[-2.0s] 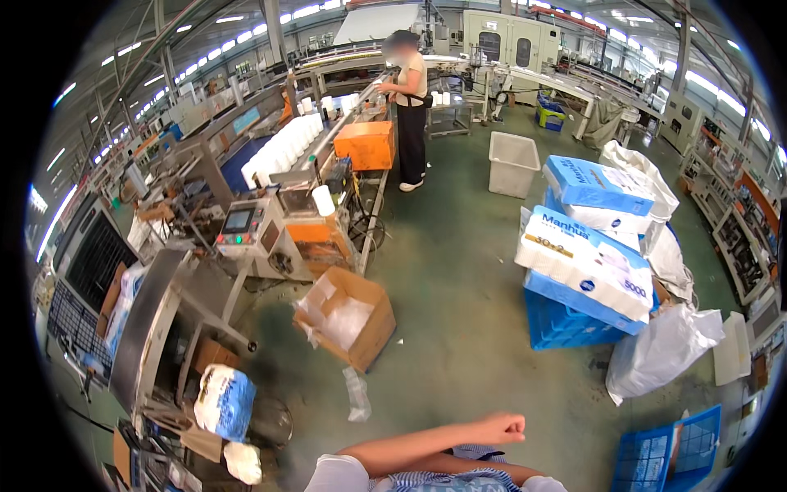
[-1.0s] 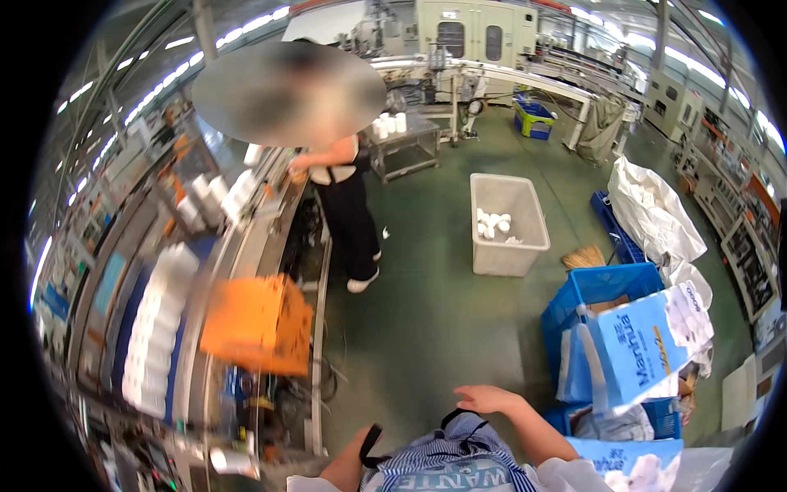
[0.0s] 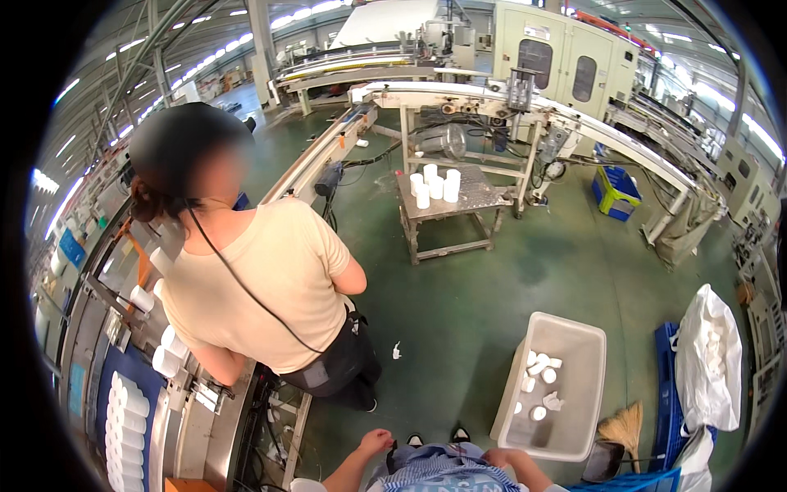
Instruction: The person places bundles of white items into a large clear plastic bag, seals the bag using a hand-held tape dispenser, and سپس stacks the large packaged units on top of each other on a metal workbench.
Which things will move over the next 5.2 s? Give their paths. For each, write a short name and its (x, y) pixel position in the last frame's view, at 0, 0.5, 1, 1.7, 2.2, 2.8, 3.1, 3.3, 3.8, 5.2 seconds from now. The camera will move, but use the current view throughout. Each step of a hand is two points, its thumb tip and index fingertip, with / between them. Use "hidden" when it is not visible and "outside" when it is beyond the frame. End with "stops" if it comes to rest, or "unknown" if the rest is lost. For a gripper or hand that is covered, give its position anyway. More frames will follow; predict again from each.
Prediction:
left hand: (393, 431)/(394, 435) (388, 471)/(389, 475) outside outside outside unknown
right hand: (484, 461)/(487, 458) (477, 375)/(477, 370) (447, 474)/(441, 469) outside outside outside outside unknown

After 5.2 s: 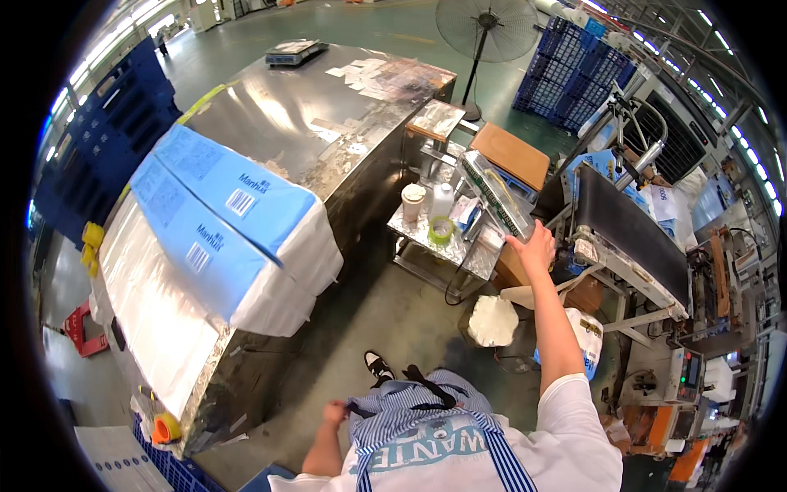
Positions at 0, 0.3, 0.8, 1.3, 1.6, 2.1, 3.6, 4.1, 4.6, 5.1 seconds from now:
left hand: (347, 403)/(350, 403) (330, 359)/(333, 360) (359, 362)/(358, 365) (356, 371)/(356, 372) (359, 375)/(358, 375) (351, 362)/(350, 363) (338, 371)/(338, 369) (337, 385)/(337, 379) (277, 491)/(279, 489) outside
right hand: (516, 241)/(545, 223) (520, 242)/(543, 223) (538, 241)/(548, 211) (542, 234)/(553, 221) (494, 302)/(494, 297) (491, 358)/(489, 360) (325, 470)/(327, 471) (296, 439)/(295, 439) (303, 432)/(306, 431) (304, 440)/(307, 439)

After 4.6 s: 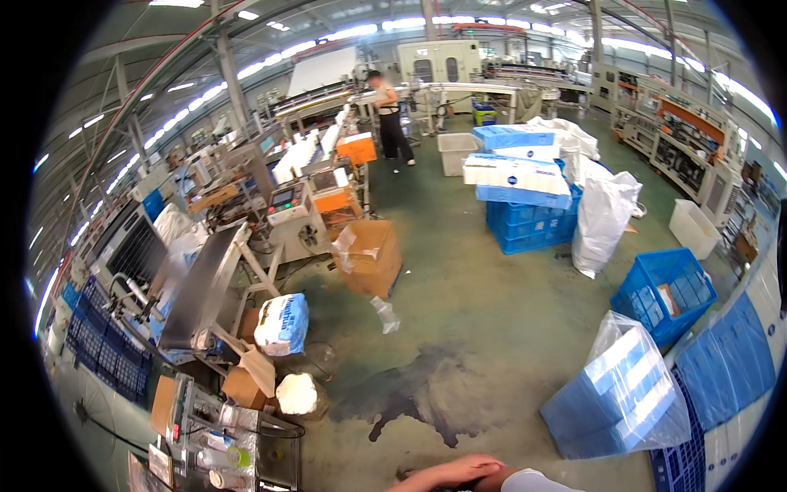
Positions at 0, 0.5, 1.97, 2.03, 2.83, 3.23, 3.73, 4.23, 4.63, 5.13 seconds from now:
left hand: (494, 468)/(500, 466) (510, 480)/(522, 475) (626, 365)/(629, 356) (621, 364)/(623, 354) (596, 330)/(592, 322) (592, 319)/(592, 315) (610, 316)/(614, 311) (646, 351)/(648, 350) (621, 375)/(622, 375) (611, 386)/(611, 384)
right hand: (461, 483)/(463, 481) (462, 479)/(463, 477) (629, 408)/(630, 405) (634, 400)/(637, 396) (678, 420)/(693, 404) (661, 429)/(672, 422) (654, 436)/(663, 431) (617, 381)/(622, 382) (632, 371)/(634, 377) (646, 408)/(655, 405)

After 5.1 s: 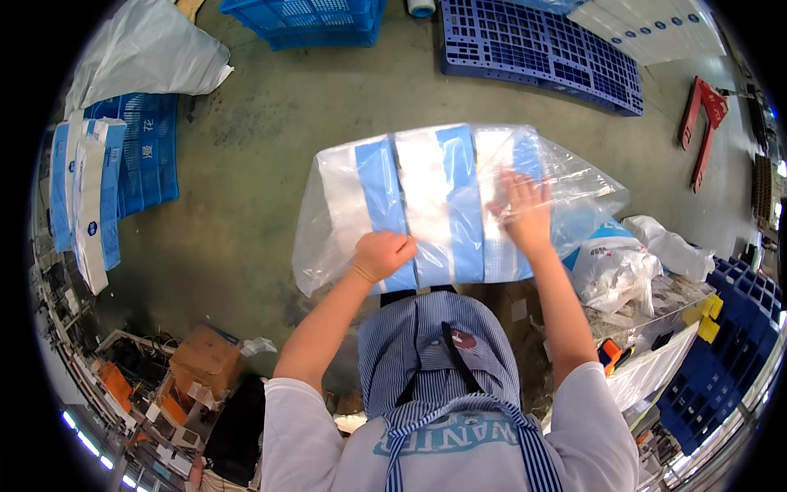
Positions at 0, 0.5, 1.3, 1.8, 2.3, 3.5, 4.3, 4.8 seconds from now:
clear plastic bag of blue and white tissue packs: (440, 207) (446, 198) (466, 215) (443, 209) (449, 204) (459, 202) (439, 215) (434, 213)
orange and blue tape dispenser: (610, 355) (610, 355) (610, 355) (597, 352) (422, 149) (430, 176) (442, 207) (447, 202)
left hand: (408, 244)/(405, 248) (427, 234)/(435, 223) (402, 242)/(411, 238) (402, 240)/(407, 235) (429, 252)/(434, 241) (433, 126)/(427, 131) (440, 133)/(420, 134) (432, 293)/(434, 290)
right hand: (494, 197)/(503, 178) (496, 180)/(507, 176) (527, 240)/(533, 218) (581, 354)/(584, 364) (418, 196)/(427, 178) (431, 209)/(439, 196) (441, 222)/(449, 223) (448, 210)/(450, 215)

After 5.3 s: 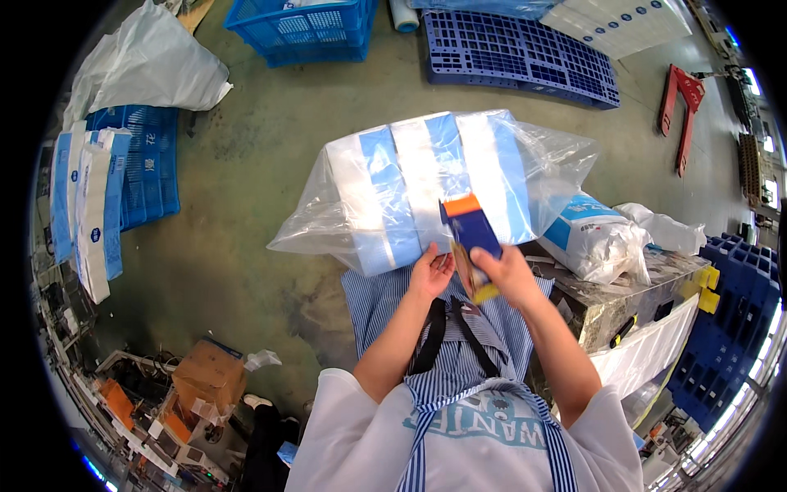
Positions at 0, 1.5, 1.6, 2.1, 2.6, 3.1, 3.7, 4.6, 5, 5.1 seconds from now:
clear plastic bag of blue and white tissue packs: (430, 191) (430, 191) (430, 191) (432, 187) (412, 180) (426, 178) (438, 195) (430, 191) stops
orange and blue tape dispenser: (472, 242) (513, 322) (501, 317) (474, 228) (436, 197) (441, 201) (363, 165) (352, 208) (409, 179) (411, 179)
left hand: (432, 243)/(441, 246) (416, 250)/(419, 239) (381, 232)/(380, 216) (347, 256)/(329, 244) (279, 235)/(279, 239) (329, 241)/(315, 267) (401, 206)/(399, 201) (310, 203)/(313, 206) (311, 192)/(316, 196) (330, 188)/(331, 195)
right hand: (475, 252)/(472, 259) (513, 320)/(508, 326) (501, 316)/(498, 320) (473, 260)/(490, 240) (455, 227)/(455, 210) (463, 224)/(458, 208) (398, 190)/(384, 166) (393, 209)/(382, 200) (433, 184)/(438, 171) (435, 185)/(442, 170)

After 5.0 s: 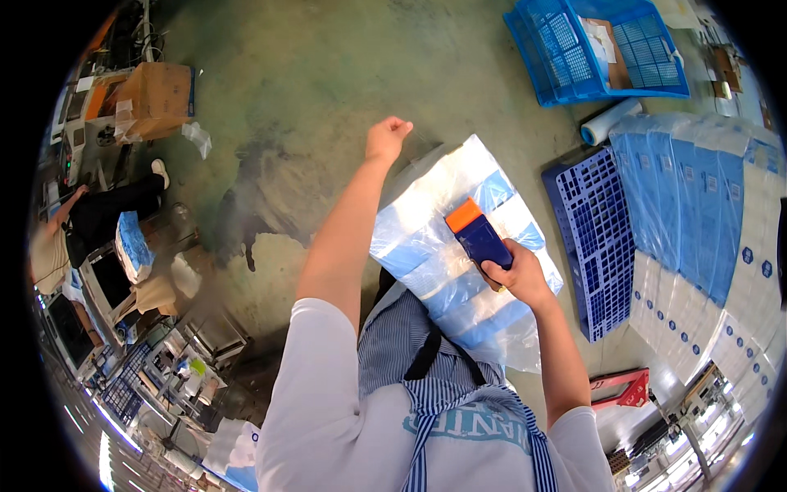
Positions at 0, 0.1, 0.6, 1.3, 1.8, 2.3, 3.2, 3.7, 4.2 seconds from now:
clear plastic bag of blue and white tissue packs: (465, 250) (465, 250) (466, 250) (458, 247) (468, 266) (466, 259) (460, 254) (458, 248) (465, 254)
left hand: (411, 125)/(406, 131) (420, 141)/(413, 144) (442, 158)/(438, 166) (553, 372)/(556, 352) (517, 341)/(521, 320) (515, 337)/(511, 331) (508, 343)/(517, 321) (485, 291)/(482, 286) (479, 267)/(469, 271)
right hand: (484, 265)/(494, 259) (484, 268)/(496, 261) (484, 265)/(493, 258) (467, 235)/(480, 230) (464, 228)/(475, 233) (467, 230)/(478, 234) (473, 230)/(483, 237) (473, 232)/(484, 240) (474, 228)/(482, 230)

